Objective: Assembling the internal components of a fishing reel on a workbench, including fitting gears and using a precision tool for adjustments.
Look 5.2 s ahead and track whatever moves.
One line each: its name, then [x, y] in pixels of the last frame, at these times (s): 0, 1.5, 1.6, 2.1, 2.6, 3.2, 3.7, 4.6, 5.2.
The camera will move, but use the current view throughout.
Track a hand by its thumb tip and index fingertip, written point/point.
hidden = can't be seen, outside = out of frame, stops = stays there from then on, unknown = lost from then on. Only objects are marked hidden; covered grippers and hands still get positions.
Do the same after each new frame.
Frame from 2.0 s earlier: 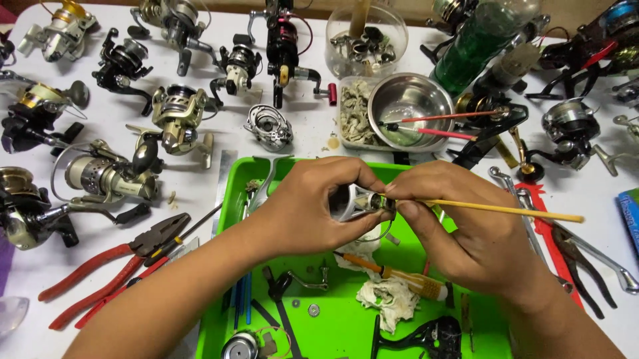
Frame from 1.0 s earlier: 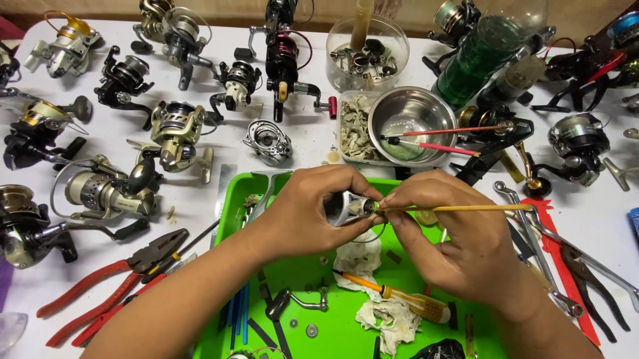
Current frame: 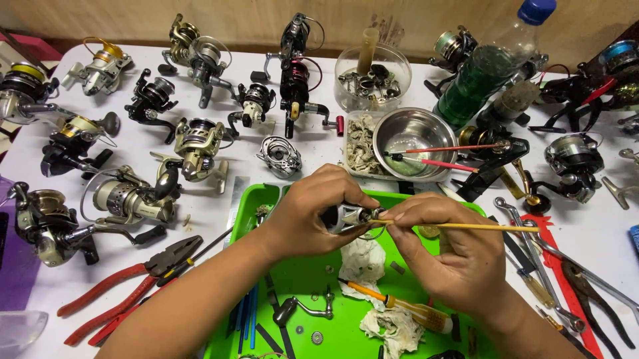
silver reel rotor with bail wire: [351, 216] [338, 192] [340, 195] [338, 199] [347, 206] [349, 213] [349, 220] [349, 221] [352, 235]
long wooden stick: [454, 225] [435, 317] [420, 327] [390, 304] [498, 238] [453, 234] [449, 254] [469, 258] [449, 240]
ragged stained tissue: [392, 328] [387, 331] [383, 333] [368, 333] [352, 325] stops
left hand: [376, 227]/[367, 209] [366, 200]/[355, 182] [369, 205]/[357, 183] [367, 211]/[358, 191] [375, 218]/[368, 197] [376, 223]/[370, 205] [374, 234]/[371, 216] [369, 243]/[370, 221] [363, 261]/[369, 238]
right hand: [391, 225]/[399, 222] [410, 340]/[408, 342] [403, 342]/[407, 342] [383, 323]/[381, 320] [428, 247]/[425, 230] [394, 225]/[394, 219] [388, 241]/[391, 237] [401, 244]/[407, 236] [390, 238]/[390, 227]

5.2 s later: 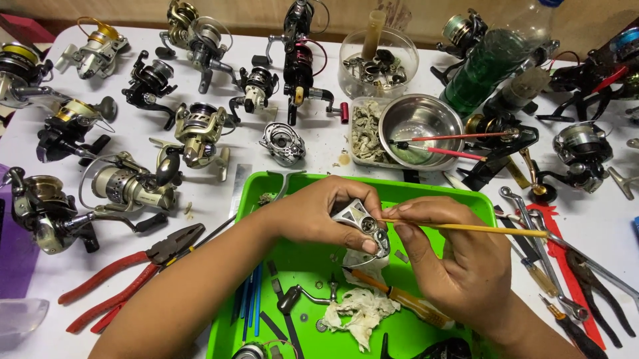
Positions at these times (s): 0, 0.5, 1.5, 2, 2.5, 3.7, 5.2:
silver reel rotor with bail wire: [360, 222] [361, 221] [360, 229] [359, 232] [360, 234] [363, 218] [360, 204]
long wooden stick: [464, 227] [450, 235] [456, 229] [455, 224] [453, 215] [460, 193] [392, 299]
ragged stained tissue: [361, 313] [361, 313] [361, 313] [361, 313] [361, 313] [361, 313] [348, 321]
left hand: [372, 249]/[378, 225] [372, 248]/[379, 223] [368, 254]/[376, 237] [370, 260]/[369, 240] [370, 261]/[369, 241] [376, 244]/[381, 224] [379, 227]/[381, 207]
right hand: [402, 225]/[403, 214] [393, 228]/[395, 217] [394, 230]/[396, 223] [397, 232]/[400, 223] [396, 230]/[398, 220] [417, 223]/[418, 206] [371, 319]/[368, 319]

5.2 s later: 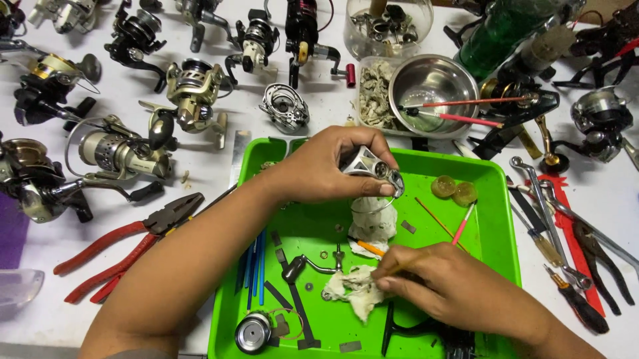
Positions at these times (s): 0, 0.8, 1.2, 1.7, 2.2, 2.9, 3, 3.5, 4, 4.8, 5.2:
silver reel rotor with bail wire: [371, 169] [375, 174] [375, 175] [375, 176] [374, 178] [377, 174] [377, 174] [377, 177] [378, 183] [379, 196] [377, 195]
long wooden stick: [401, 266] [479, 165] [470, 183] [470, 176] [469, 164] [494, 146] [494, 149] [482, 155] [484, 154] [496, 180] [478, 190]
left hand: [392, 192]/[394, 171] [397, 198]/[392, 176] [397, 198]/[390, 178] [398, 199]/[392, 179] [399, 202]/[395, 179] [401, 199]/[398, 180] [400, 197]/[399, 179] [399, 201]/[395, 178] [399, 211]/[394, 186] [392, 227]/[392, 200] [389, 226]/[391, 201]
right hand: [380, 286]/[377, 286] [421, 175]/[425, 167] [417, 183]/[416, 174] [416, 180]/[416, 176] [420, 179]/[421, 171] [431, 164]/[436, 161] [429, 165]/[435, 162] [419, 167]/[430, 162] [419, 171]/[427, 166] [417, 189]/[432, 179] [406, 192]/[419, 182]

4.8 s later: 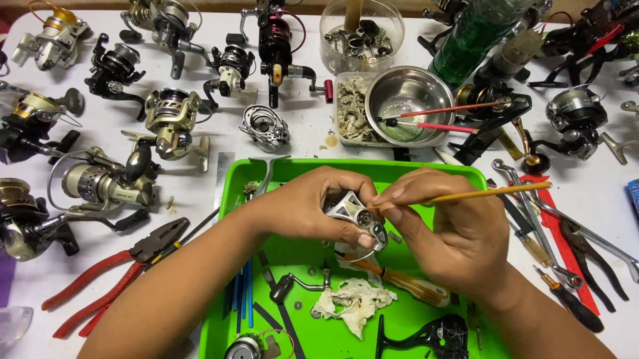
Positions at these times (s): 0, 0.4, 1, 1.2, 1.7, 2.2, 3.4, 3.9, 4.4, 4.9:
silver reel rotor with bail wire: [355, 214] [353, 214] [353, 208] [352, 200] [350, 198] [348, 194] [350, 196] [349, 201] [348, 201] [346, 194]
long wooden stick: [460, 195] [444, 206] [451, 199] [471, 208] [473, 227] [460, 219] [469, 219] [469, 224] [469, 215] [470, 210]
left hand: [369, 245]/[368, 218] [366, 244]/[368, 218] [374, 238]/[375, 214] [379, 219]/[375, 199] [380, 202]/[372, 184] [380, 204]/[369, 184] [381, 203]/[366, 187] [380, 204]/[368, 189] [378, 202]/[367, 186] [374, 193]/[363, 181]
right hand: [387, 207]/[400, 197] [376, 211]/[387, 201] [383, 219]/[393, 208] [394, 215]/[410, 206] [395, 209]/[415, 210] [388, 200]/[398, 198] [392, 207]/[409, 203] [393, 209]/[408, 209] [396, 209]/[416, 208] [400, 204]/[421, 202]

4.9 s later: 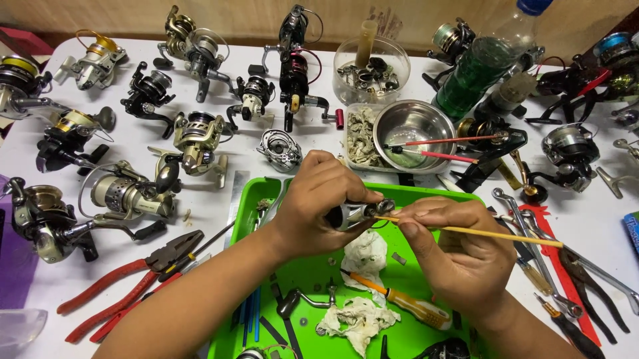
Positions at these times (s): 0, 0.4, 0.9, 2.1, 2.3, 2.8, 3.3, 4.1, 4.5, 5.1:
silver reel rotor with bail wire: [356, 212] [356, 213] [357, 214] [351, 193] [351, 193] [347, 185] [347, 186] [357, 211] stops
long wooden stick: [468, 231] [469, 229] [466, 224] [476, 198] [409, 251] [370, 284] [397, 260] [458, 206] [457, 213] [458, 212]
ragged stained tissue: [358, 320] [358, 320] [358, 320] [358, 320] [358, 320] [350, 321] [347, 326] [349, 313] stops
left hand: [382, 212]/[372, 201] [383, 213]/[372, 202] [384, 213]/[375, 204] [375, 199]/[366, 185] [380, 201]/[368, 186] [373, 198]/[364, 178] [372, 200]/[363, 180] [378, 233]/[374, 208] stops
right hand: [405, 224]/[425, 222] [408, 221]/[427, 219] [406, 220]/[424, 217] [422, 218]/[433, 195] [380, 287]/[374, 290] [354, 304]/[357, 311] [354, 312]/[358, 317] [407, 218]/[412, 206] [403, 218]/[408, 209] [400, 217]/[408, 211]

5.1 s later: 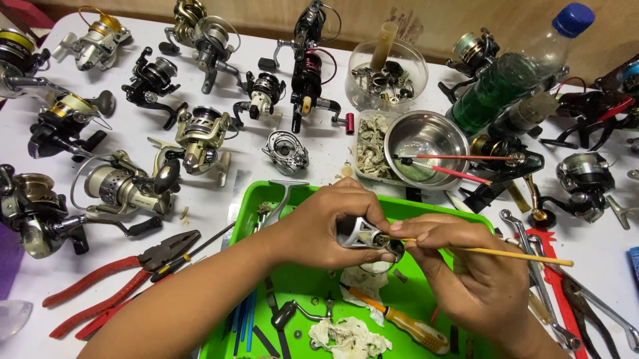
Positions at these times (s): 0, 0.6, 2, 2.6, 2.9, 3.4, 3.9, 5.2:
silver reel rotor with bail wire: [367, 235] [366, 237] [364, 226] [364, 225] [365, 225] [365, 224] [366, 224] [362, 211]
long wooden stick: [478, 250] [478, 247] [456, 264] [456, 261] [462, 257] [469, 253] [462, 261] [367, 307]
ragged stained tissue: [350, 339] [350, 339] [350, 339] [350, 339] [350, 339] [350, 339] [350, 339] [338, 344]
left hand: [389, 262]/[386, 236] [389, 262]/[386, 235] [385, 242]/[384, 224] [384, 240]/[383, 224] [389, 245]/[386, 225] [390, 248]/[384, 226] [390, 247]/[385, 226] [386, 227]/[379, 207]
right hand: [413, 246]/[424, 243] [415, 248]/[423, 242] [398, 251]/[404, 246] [400, 250]/[406, 245] [404, 248]/[409, 243] [410, 247]/[415, 242] [404, 244]/[410, 242] [349, 331]/[350, 339]

